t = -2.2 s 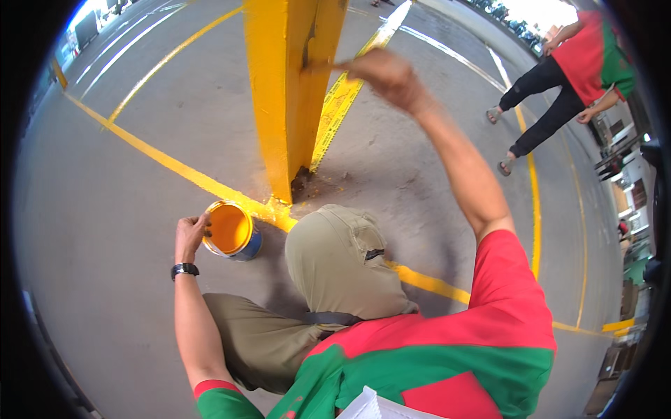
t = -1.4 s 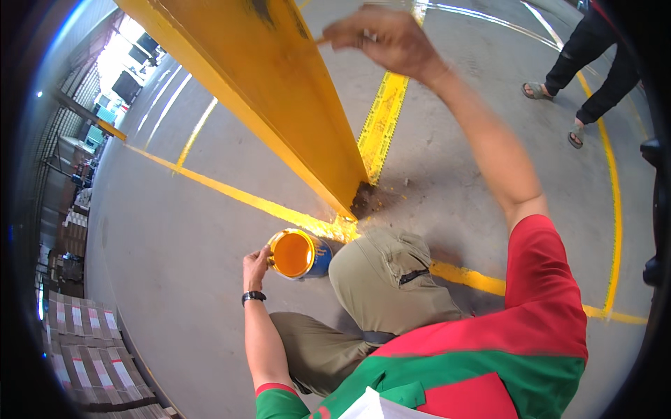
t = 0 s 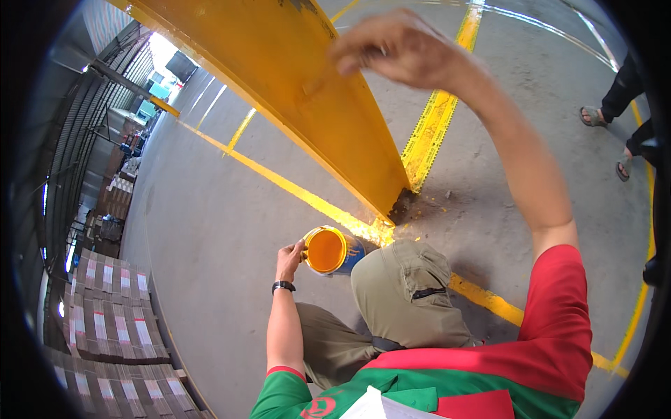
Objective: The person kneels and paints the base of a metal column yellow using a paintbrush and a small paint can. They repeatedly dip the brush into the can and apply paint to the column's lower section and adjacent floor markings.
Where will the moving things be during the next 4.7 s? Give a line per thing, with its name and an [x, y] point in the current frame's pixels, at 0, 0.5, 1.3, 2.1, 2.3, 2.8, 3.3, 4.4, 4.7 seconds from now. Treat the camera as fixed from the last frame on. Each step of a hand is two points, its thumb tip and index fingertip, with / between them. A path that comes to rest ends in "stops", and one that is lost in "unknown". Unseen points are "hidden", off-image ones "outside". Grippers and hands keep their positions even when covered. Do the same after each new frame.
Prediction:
wooden-handled paintbrush: [329, 75] [289, 63] hidden hidden [355, 123] [350, 96] [388, 183] [398, 150] [366, 151]
left hand: [302, 240]/[306, 249] [302, 241]/[306, 250] [303, 242]/[306, 252] [307, 240]/[310, 249] [308, 240]/[311, 250] [310, 236]/[314, 247] [313, 235]/[317, 248] [307, 235]/[312, 248] [295, 227]/[302, 238]
right hand: [348, 66]/[324, 52] [338, 80]/[308, 69] outside [371, 68]/[360, 44] [390, 148]/[369, 138] [368, 101]/[352, 84] [411, 196]/[397, 190] [419, 159]/[409, 156] [387, 150]/[379, 139]

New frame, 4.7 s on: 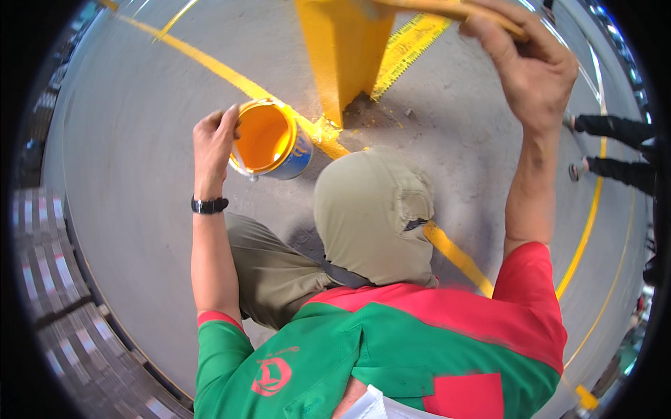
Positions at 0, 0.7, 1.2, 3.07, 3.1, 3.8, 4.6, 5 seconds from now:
blue can of yellow paint: [270, 140] [268, 145] [273, 123] [253, 150] [254, 150] [257, 159] [255, 160] [251, 161]
wooden-handled paintbrush: [435, 7] [288, 125] [336, 83] hidden hidden hidden hidden hidden
left hand: [235, 106]/[240, 124] [259, 70]/[255, 82] [261, 47]/[256, 62] [229, 118]/[226, 130] [229, 117]/[227, 129] [234, 123]/[232, 133] [233, 127]/[231, 136] [229, 131]/[230, 141]
right hand: [470, 21]/[465, 4] [297, 121]/[292, 114] [382, 76]/[374, 68] unknown

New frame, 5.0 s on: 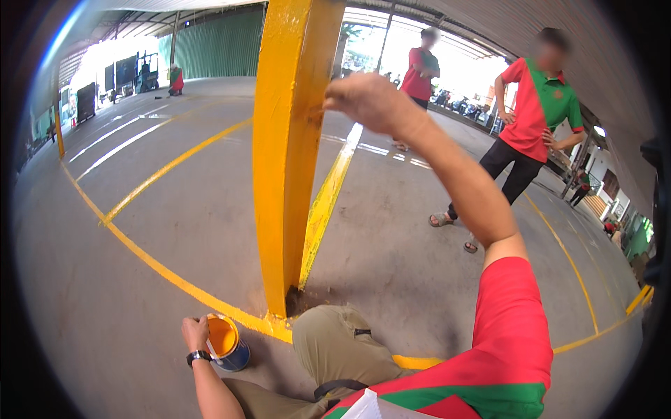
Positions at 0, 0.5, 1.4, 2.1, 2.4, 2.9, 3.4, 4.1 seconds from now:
wooden-handled paintbrush: [323, 106] [342, 43] [331, 69] [336, 51] [333, 83] [333, 100] [317, 194] [315, 223]
right hand: [328, 105]/[329, 99] [347, 53]/[348, 46] [352, 89]/[352, 92] [347, 54]/[349, 49] [349, 100]/[341, 95] [340, 104]/[338, 96] [327, 205]/[333, 201] [326, 239]/[321, 228]

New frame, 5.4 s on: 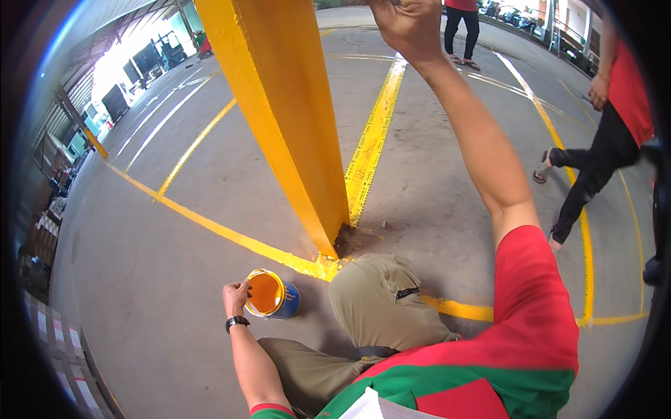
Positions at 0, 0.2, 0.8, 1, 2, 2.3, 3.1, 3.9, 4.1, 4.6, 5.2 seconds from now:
wooden-handled paintbrush: [330, 66] [327, 47] outside outside outside outside outside outside outside outside outside
right hand: outside [345, 66]/[333, 45] outside outside outside outside outside outside outside outside [328, 15]/outside

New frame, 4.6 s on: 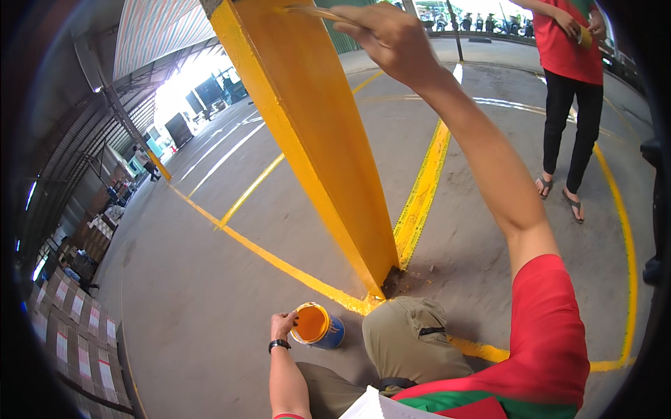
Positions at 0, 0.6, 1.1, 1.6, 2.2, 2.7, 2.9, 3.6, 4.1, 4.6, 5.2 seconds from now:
wooden-handled paintbrush: [323, 14] [329, 80] [358, 164] [325, 99] outside outside outside outside outside outside [352, 8]
right hand: [342, 36]/[332, 18] [351, 93]/[338, 81] [383, 176]/[368, 169] [352, 118]/[334, 102] [366, 1]/outside [362, 2]/outside outside outside outside [364, 5]/outside [380, 19]/[376, 7]

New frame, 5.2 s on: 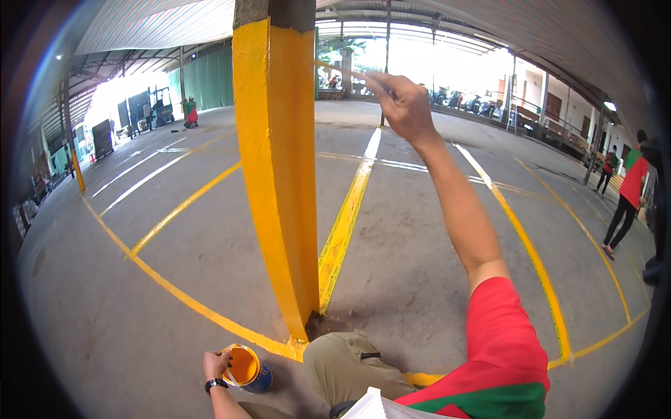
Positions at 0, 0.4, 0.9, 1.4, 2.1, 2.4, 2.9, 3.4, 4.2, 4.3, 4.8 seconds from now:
blue can of yellow paint: [246, 369] [246, 370] [246, 363] [246, 356] [244, 358] [241, 359] [249, 363] [250, 350] [247, 363] stops
wooden-handled paintbrush: [350, 72] [327, 97] [311, 159] [313, 244] [268, 305] [243, 348] [251, 351] [268, 307] [351, 58] [350, 57] [346, 52]
left hand: [227, 354]/[228, 359] [226, 352]/[227, 361] [235, 322]/[234, 325] [220, 332]/[224, 343] [225, 328]/[227, 337] [222, 329]/[223, 335] [231, 324]/[231, 334] [229, 326]/[227, 341] [225, 341]/[226, 350] stops
right hand: [368, 89]/[367, 78] [340, 114]/[335, 101] [311, 182]/[319, 178] [324, 250]/[324, 250] [289, 294]/[278, 286] [245, 341]/[245, 339] [254, 346]/[254, 344] [287, 302]/[285, 297] [359, 70]/[365, 58] [358, 68]/[363, 57] [354, 63]/[359, 52]

